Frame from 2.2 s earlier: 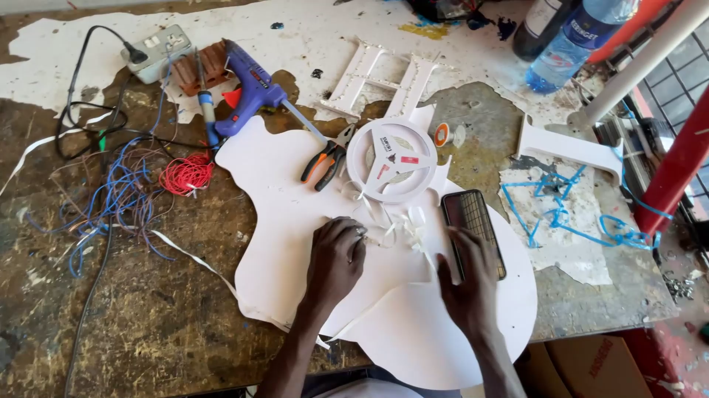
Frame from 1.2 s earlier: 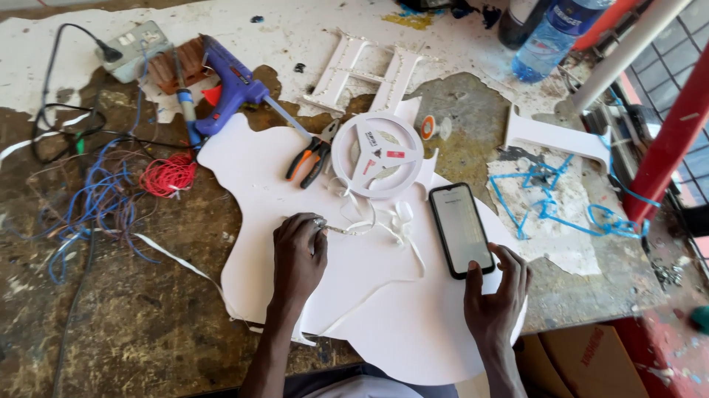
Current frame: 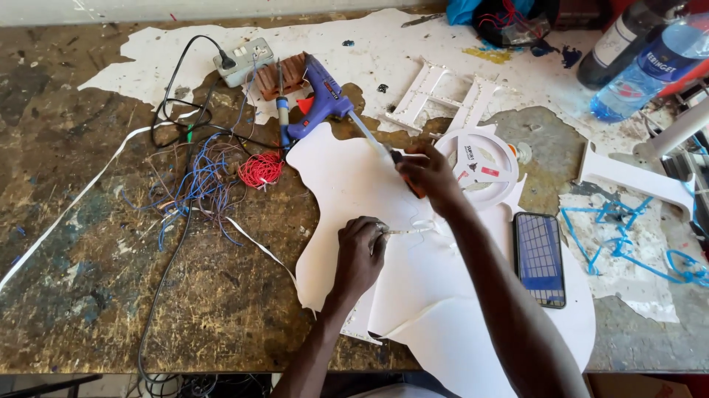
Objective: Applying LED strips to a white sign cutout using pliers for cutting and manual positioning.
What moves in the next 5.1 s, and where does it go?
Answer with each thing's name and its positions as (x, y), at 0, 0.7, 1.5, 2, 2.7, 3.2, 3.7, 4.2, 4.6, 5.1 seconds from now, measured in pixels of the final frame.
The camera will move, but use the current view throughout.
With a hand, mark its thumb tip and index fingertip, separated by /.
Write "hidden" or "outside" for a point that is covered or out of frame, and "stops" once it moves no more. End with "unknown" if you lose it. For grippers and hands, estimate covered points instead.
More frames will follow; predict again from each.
orange and black pliers: (410, 175) (436, 262) (436, 252) (439, 255) (444, 267) (444, 257) (440, 243) (431, 241) (416, 233) (413, 231)
white LED strip: (401, 231) (399, 222) (402, 217) (399, 223) (400, 235) (417, 234) (412, 220) (409, 214) stops
left hand: (386, 239)/(387, 234) (389, 229)/(389, 226) (393, 227)/(389, 228) (402, 231)/(402, 225) (372, 208)/(372, 217) (407, 238)/(410, 233) (398, 229)/(393, 229) stops
right hand: (402, 168)/(407, 150) (423, 268)/(417, 251) (436, 268)/(427, 248) (442, 271)/(429, 254) (450, 283)/(432, 271) (453, 290)/(437, 260) (456, 266)/(439, 244) (451, 259)/(443, 250) (427, 246)/(427, 241) (423, 247)/(423, 241)

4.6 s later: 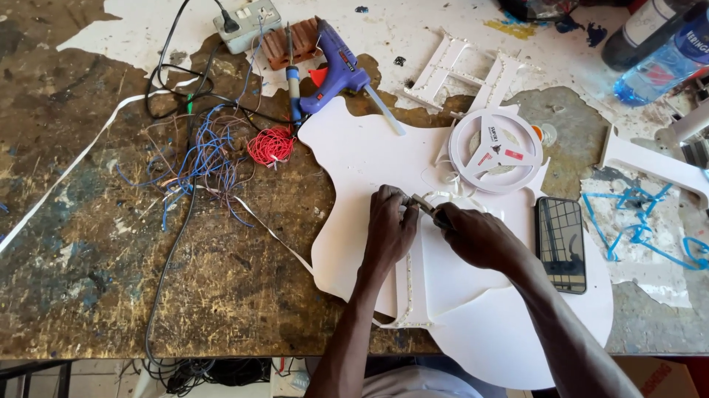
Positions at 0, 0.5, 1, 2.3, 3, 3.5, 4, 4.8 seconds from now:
orange and black pliers: (438, 217) (435, 214) (433, 212) (432, 210) (439, 209) (482, 235) (506, 247) (506, 247)
left hand: (414, 209)/(413, 212) (415, 211)/(413, 214) (416, 208)/(414, 210) (415, 211)/(415, 212) (415, 212)/(415, 212) (408, 218)/(409, 191) (415, 216)/(411, 213) (413, 214)/(408, 212)
right hand: (450, 230)/(448, 226) (447, 231)/(444, 225) (446, 228)/(438, 212) (439, 231)/(428, 201) (440, 223)/(438, 201) (484, 231)/(484, 231) (428, 207)/(426, 214) (428, 215)/(420, 215)

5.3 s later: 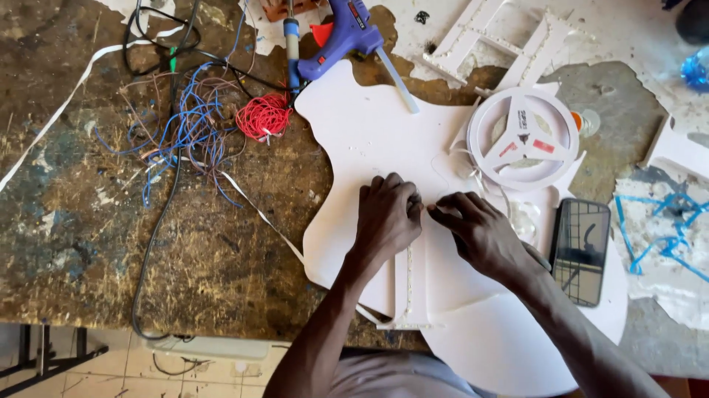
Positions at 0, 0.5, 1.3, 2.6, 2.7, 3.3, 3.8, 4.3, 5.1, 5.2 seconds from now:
white LED strip reel with pink label: (523, 139) (523, 139) (523, 139) (425, 200) (411, 208) (405, 216) (453, 151) (354, 214) (370, 162) (361, 164)
white letter I cutout lined with LEDs: (411, 269) (401, 280) (472, 95) (483, 56) stops
white LED strip: hidden hidden hidden (488, 241) (481, 234) (496, 239) (510, 244) (582, 172) (429, 224) (462, 194)
left hand: (418, 209)/(414, 209) (417, 254)/(396, 218) (479, 132)/(452, 89) (412, 228)/(394, 180) (402, 225)/(379, 184) (408, 221)/(412, 205) (450, 251)/(422, 144) (318, 204)/(301, 166) (356, 191)/(356, 161) (339, 186)/(328, 153)
right hand: (448, 219)/(432, 219) (436, 219)/(434, 217) (499, 206)/(504, 183) (482, 246)/(469, 231) (497, 244)/(479, 232) (506, 223)/(524, 167) (481, 199)/(469, 206) (707, 168)/(632, 181) (427, 231)/(417, 243) (488, 225)/(464, 205)

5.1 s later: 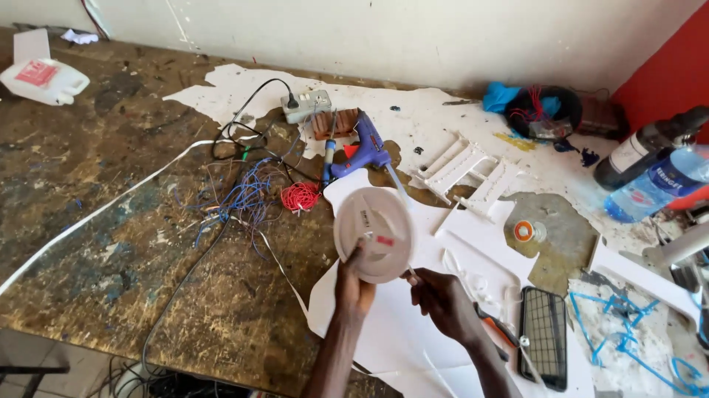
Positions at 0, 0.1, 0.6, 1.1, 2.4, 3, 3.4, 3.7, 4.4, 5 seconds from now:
white LED strip reel with pink label: (373, 234) (367, 233) (379, 247) (385, 250) (383, 267) (389, 261) (387, 261) (392, 249) (374, 254) (420, 260)
white LED strip: (414, 274) (441, 258) (440, 283) (431, 286) (434, 314) (438, 308) (435, 307) (445, 295) (481, 319) (522, 208)
left hand: (362, 245)/(363, 228) (350, 237)/(345, 218) (357, 230)/(349, 203) (356, 234)/(342, 207) (357, 268)/(346, 266) (376, 241)/(370, 231) (376, 235)/(373, 222) (377, 236)/(353, 196) (358, 237)/(342, 216) (392, 245)/(389, 251)
right hand: (413, 278)/(405, 291) (461, 284)/(442, 266) (436, 268)/(424, 285) (419, 287)/(415, 266) (427, 314)/(421, 287) (424, 304)/(417, 304) (419, 305)/(412, 307) (441, 291)/(426, 303) (505, 270)/(479, 269) (524, 209)/(508, 181)

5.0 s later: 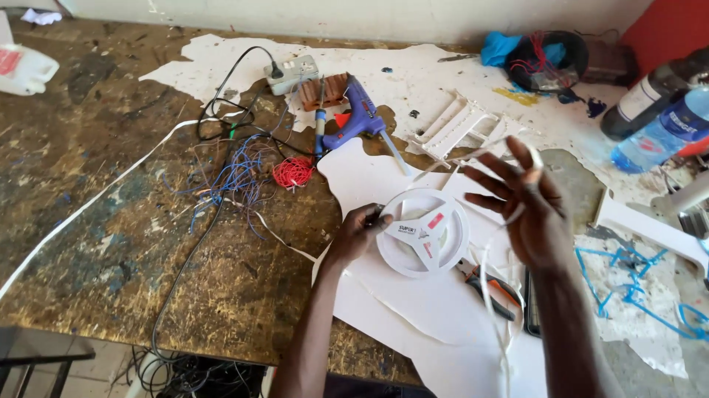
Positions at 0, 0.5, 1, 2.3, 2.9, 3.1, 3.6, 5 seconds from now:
white LED strip reel with pink label: (422, 232) (414, 211) (348, 189) (568, 128) stops
plain white letter I cutout: (482, 202) (482, 202) (482, 202) (450, 209) (385, 214) stops
white LED strip: (530, 171) (540, 147) hidden (531, 240) (555, 255) (486, 254) (417, 220) (375, 211)
left hand: (392, 218)/(390, 224) (408, 214)/(386, 181) (318, 200)/(313, 195) (432, 230)/(433, 201) (512, 265)/(513, 272) (476, 216)/(480, 226) (423, 199)/(424, 186) (370, 225)/(384, 222)
right hand: (532, 172)/(514, 143) (562, 193)/(584, 136) unknown

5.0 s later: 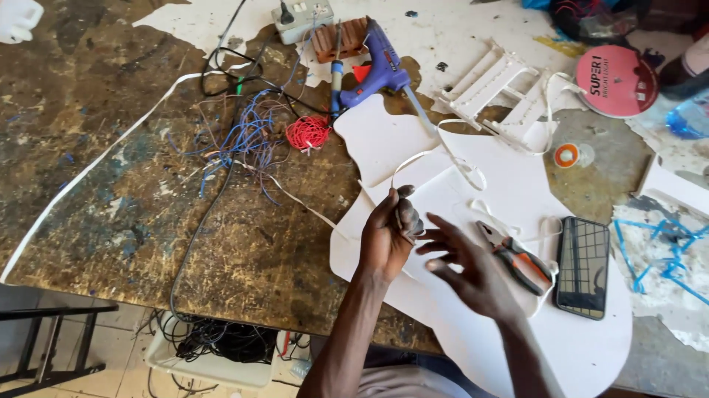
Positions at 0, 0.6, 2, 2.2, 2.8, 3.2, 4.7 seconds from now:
plain white letter I cutout: (408, 177) (408, 177) (417, 175) (417, 173) (409, 199) (434, 202) (427, 248)
white LED strip: (401, 177) (406, 218) (505, 224) (474, 229) (516, 215) (454, 282) (454, 201)
left hand: (395, 192)/(410, 189) (413, 213)/(393, 205) (439, 194)/(437, 174) (416, 196)/(415, 169) (431, 210)/(400, 182) (431, 219)/(422, 190) (406, 198)/(411, 193)
right hand: (430, 260)/(433, 216) (419, 262)/(411, 256) (498, 250)/(478, 247) (471, 238)/(451, 236) (512, 225)/(495, 219) (468, 296)/(451, 282) (437, 197)/(439, 215)

